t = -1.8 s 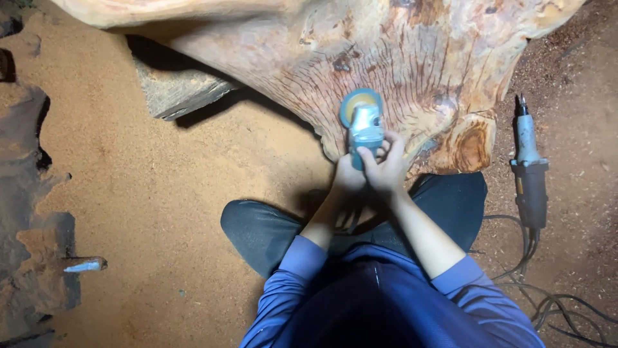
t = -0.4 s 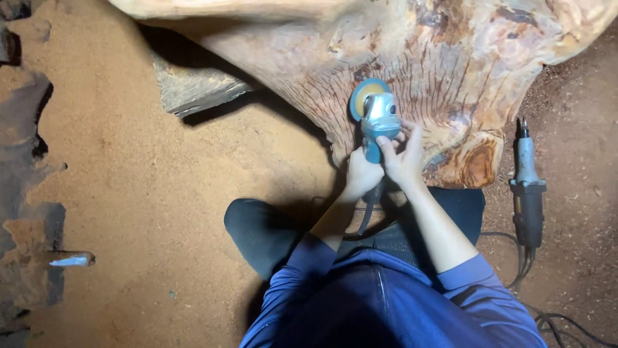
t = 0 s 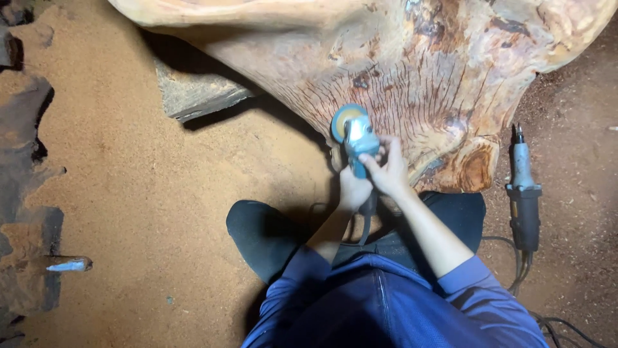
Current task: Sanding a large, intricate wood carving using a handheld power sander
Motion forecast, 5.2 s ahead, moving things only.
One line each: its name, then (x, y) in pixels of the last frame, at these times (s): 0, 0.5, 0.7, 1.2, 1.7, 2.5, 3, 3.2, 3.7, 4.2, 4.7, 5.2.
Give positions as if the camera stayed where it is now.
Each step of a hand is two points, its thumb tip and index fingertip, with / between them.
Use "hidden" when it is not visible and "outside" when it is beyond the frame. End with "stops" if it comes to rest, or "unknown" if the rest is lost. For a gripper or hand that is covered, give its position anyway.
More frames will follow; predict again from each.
teal handheld disc sander: (360, 151) (356, 141) (355, 149) (353, 160) (354, 165) (376, 140) (375, 145) (368, 157) (383, 142) (370, 158) (349, 186) (352, 186)
left hand: (378, 172)/(376, 161) (380, 167)/(377, 157) (377, 171)/(375, 160) (374, 179)/(372, 167) (371, 182)/(371, 171) (381, 168)/(383, 157) (381, 173)/(385, 160) (375, 180)/(380, 167) (380, 186)/(385, 174) (376, 192)/(380, 180) (364, 210)/(366, 200) (366, 210)/(366, 200)
right hand: (359, 154)/(377, 137) (355, 147)/(373, 127) (355, 156)/(371, 137) (355, 167)/(370, 149) (355, 168)/(370, 152) (374, 147)/(395, 132) (372, 152)/(396, 139) (368, 162)/(388, 149) (377, 151)/(401, 140) (368, 164)/(391, 152) (351, 190)/(369, 176) (351, 192)/(369, 182)

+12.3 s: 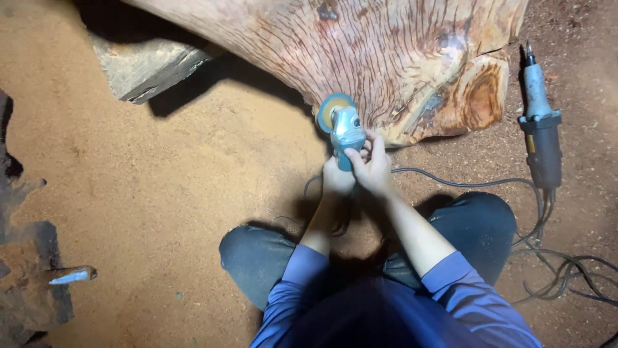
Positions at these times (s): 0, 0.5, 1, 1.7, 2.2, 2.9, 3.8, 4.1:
teal handheld disc sander: (348, 141) (333, 114) (334, 133) (207, 94) (325, 138) (589, 92) (505, 6) (499, 10)
right hand: (347, 150)/(362, 135) (331, 124)/(350, 102) (331, 168)/(337, 153) (317, 306)/(315, 304) (346, 198)/(348, 146) (498, 152)/(509, 110) (452, 68)/(490, 40) (449, 76)/(484, 54)

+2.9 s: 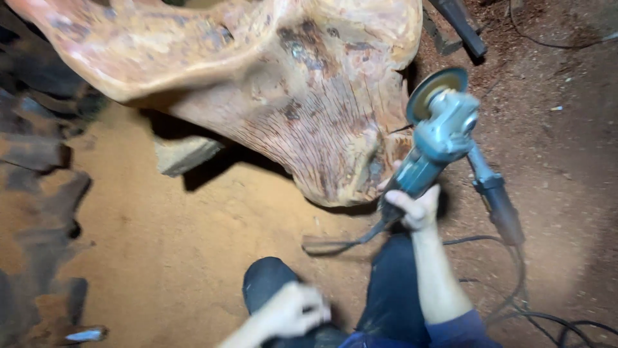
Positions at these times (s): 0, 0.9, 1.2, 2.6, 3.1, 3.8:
teal handheld disc sander: (433, 150) (384, 107) (384, 109) (363, 134) (384, 123) (372, 89)
left hand: (326, 308)/(321, 310) (385, 120)/(385, 114) (382, 124)/(385, 119) (367, 149)/(364, 146) (384, 139)/(376, 138) (372, 108)/(368, 97)
right hand: (388, 192)/(396, 165) (359, 143)/(385, 126) (361, 148)/(385, 134) (349, 166)/(367, 154) (356, 161)/(376, 151) (343, 124)/(364, 109)

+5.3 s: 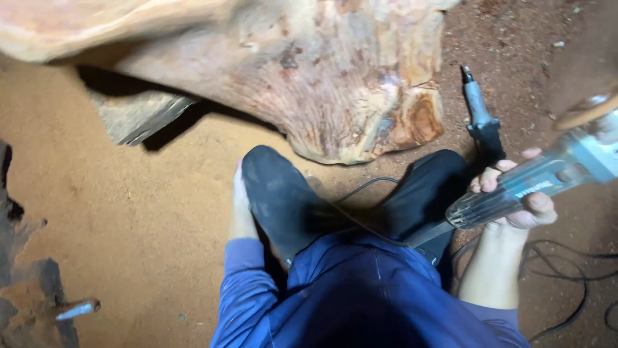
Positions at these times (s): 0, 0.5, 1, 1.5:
teal handheld disc sander: (552, 170) (554, 146) (428, 117) (435, 111)
left hand: (245, 148)/(265, 149) (247, 131)/(252, 126) (422, 159)/(404, 134) (433, 148)/(417, 127)
right hand: (534, 200)/(531, 155) (518, 169)/(525, 135) (406, 149)/(421, 130) (412, 143)/(431, 118)

